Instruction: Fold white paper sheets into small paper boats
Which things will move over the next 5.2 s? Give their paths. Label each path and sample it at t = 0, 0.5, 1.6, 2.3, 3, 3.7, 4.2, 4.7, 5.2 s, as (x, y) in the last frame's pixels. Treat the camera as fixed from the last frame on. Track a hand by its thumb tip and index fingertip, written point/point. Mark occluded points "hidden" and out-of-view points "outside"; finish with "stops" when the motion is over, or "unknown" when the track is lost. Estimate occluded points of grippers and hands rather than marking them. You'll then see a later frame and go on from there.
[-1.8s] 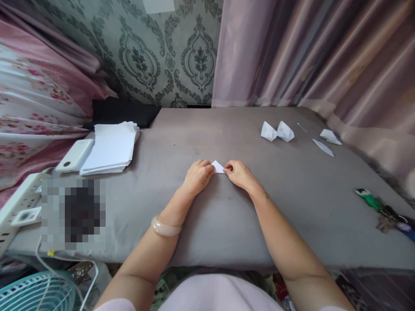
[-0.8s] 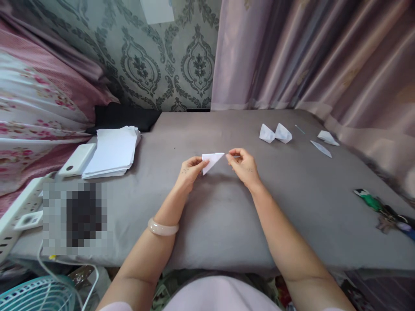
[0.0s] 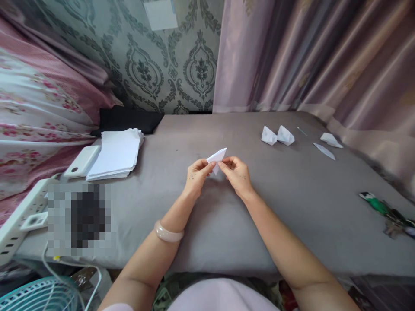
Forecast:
white folded paper: (217, 160) (219, 160) (221, 171) (219, 172) (216, 172) (216, 175) stops
left hand: (216, 163)/(213, 165) (218, 164)/(213, 169) (221, 171)/(222, 172) (217, 169)/(212, 171) (217, 166)/(214, 162) (211, 173)/(212, 172) (211, 175)/(213, 169) (213, 175)/(213, 171) (209, 176)/(213, 172)
right hand: (218, 161)/(223, 162) (221, 161)/(224, 163) (223, 170)/(223, 170) (223, 167)/(222, 171) (218, 169)/(219, 166) (220, 172)/(216, 169) (220, 172)/(216, 170) (219, 173)/(216, 171) (225, 177)/(217, 175)

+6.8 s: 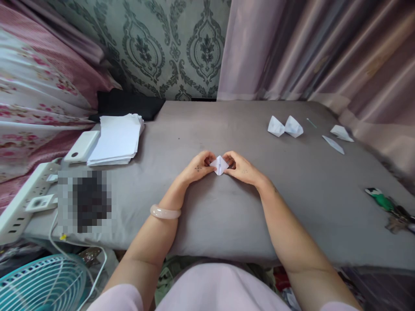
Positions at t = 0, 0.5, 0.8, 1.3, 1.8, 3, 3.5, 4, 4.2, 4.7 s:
left hand: (216, 169)/(215, 161) (216, 165)/(215, 163) (217, 160)/(219, 158) (210, 164)/(220, 167) (217, 164)/(216, 160) (214, 163)/(217, 166) (215, 159)/(213, 162) (215, 160)/(215, 160) (216, 160)/(215, 160) (224, 162)/(222, 158)
right hand: (224, 171)/(223, 160) (226, 165)/(225, 165) (223, 160)/(223, 160) (230, 167)/(221, 166) (223, 165)/(222, 160) (224, 163)/(219, 166) (225, 159)/(228, 163) (224, 160)/(222, 159) stops

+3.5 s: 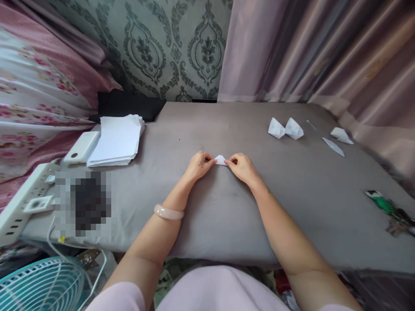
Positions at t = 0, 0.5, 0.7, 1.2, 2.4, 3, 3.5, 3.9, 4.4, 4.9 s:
white folded paper: (220, 161) (220, 160) (219, 161) (223, 163) (223, 152) (225, 153) (223, 154) (226, 154) (226, 160) (226, 169)
left hand: (216, 161)/(213, 163) (215, 162)/(216, 162) (216, 161)/(215, 161) (225, 164)/(223, 160) (222, 154)/(219, 156) (224, 156)/(222, 157) (223, 156)/(220, 157) (225, 156)/(222, 159) (224, 159)/(225, 162) (225, 166)/(221, 169)
right hand: (225, 161)/(228, 165) (225, 162)/(223, 161) (223, 162)/(223, 160) (222, 162)/(223, 164) (224, 154)/(228, 155) (225, 154)/(229, 157) (226, 152)/(227, 157) (226, 153)/(226, 157) (228, 160)/(226, 163) (227, 166)/(227, 170)

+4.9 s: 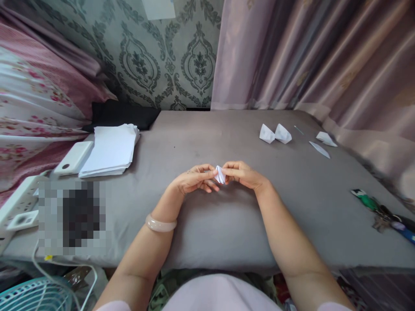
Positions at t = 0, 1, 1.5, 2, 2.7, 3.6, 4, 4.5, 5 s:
left hand: (219, 172)/(216, 175) (217, 168)/(216, 169) (214, 172)/(215, 171) (214, 173)/(216, 171) (216, 169)/(218, 169) (211, 171)/(212, 170) (206, 172)/(210, 172) (207, 175)/(214, 174) (210, 176)/(216, 178)
right hand: (221, 171)/(222, 176) (213, 169)/(215, 172) (221, 172)/(216, 169) (219, 172)/(218, 172) (220, 171)/(216, 167) (220, 172)/(218, 171) (223, 172)/(221, 172) (224, 174)/(217, 173) (219, 174)/(217, 177)

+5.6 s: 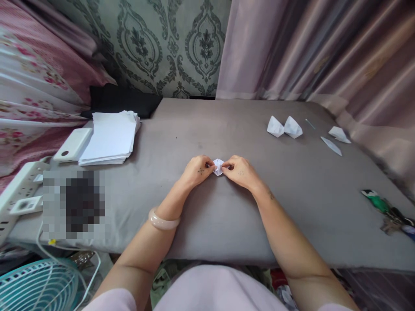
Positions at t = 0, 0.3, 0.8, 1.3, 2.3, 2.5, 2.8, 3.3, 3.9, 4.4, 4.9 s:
white folded paper: (219, 167) (217, 165) (218, 155) (219, 154) (223, 161) (222, 161) (223, 159) (223, 158) (215, 153) (217, 152) (219, 155)
left hand: (215, 167)/(214, 168) (213, 165)/(214, 156) (217, 151)/(218, 148) (217, 154)/(217, 150) (225, 162)/(224, 152) (226, 163)/(224, 155) (223, 160)/(221, 153) (220, 159)/(220, 151) (218, 152)/(214, 153) (217, 151)/(215, 150) (220, 155)/(217, 153)
right hand: (223, 168)/(220, 169) (225, 165)/(222, 164) (226, 156)/(220, 154) (224, 157)/(222, 149) (225, 160)/(223, 155) (226, 159)/(223, 154) (226, 157)/(223, 152) (225, 154)/(223, 150) (220, 156)/(218, 149) (229, 152)/(221, 145) (222, 152)/(222, 153)

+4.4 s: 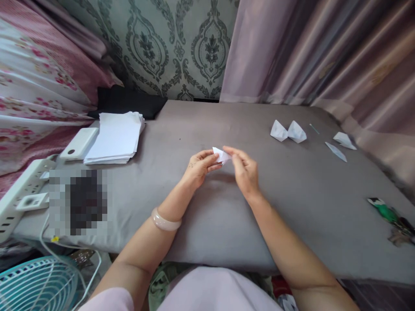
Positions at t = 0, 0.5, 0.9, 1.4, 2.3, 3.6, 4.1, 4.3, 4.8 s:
white folded paper: (221, 155) (223, 158) (222, 157) (222, 166) (224, 166) (223, 166) (218, 165) (221, 168) (217, 164)
left hand: (220, 154)/(218, 153) (223, 158)/(221, 156) (220, 153)/(222, 155) (223, 159)/(219, 165) (224, 164)/(220, 165) (224, 160)/(224, 162) (219, 160)/(217, 162) (223, 161)/(220, 160) (217, 163)/(218, 162)
right hand: (233, 156)/(224, 148) (226, 155)/(225, 157) (226, 154)/(225, 154) (226, 160)/(225, 165) (226, 158)/(227, 164) (224, 159)/(224, 164) (220, 161)/(221, 165) (220, 165)/(224, 168) (217, 166)/(213, 164)

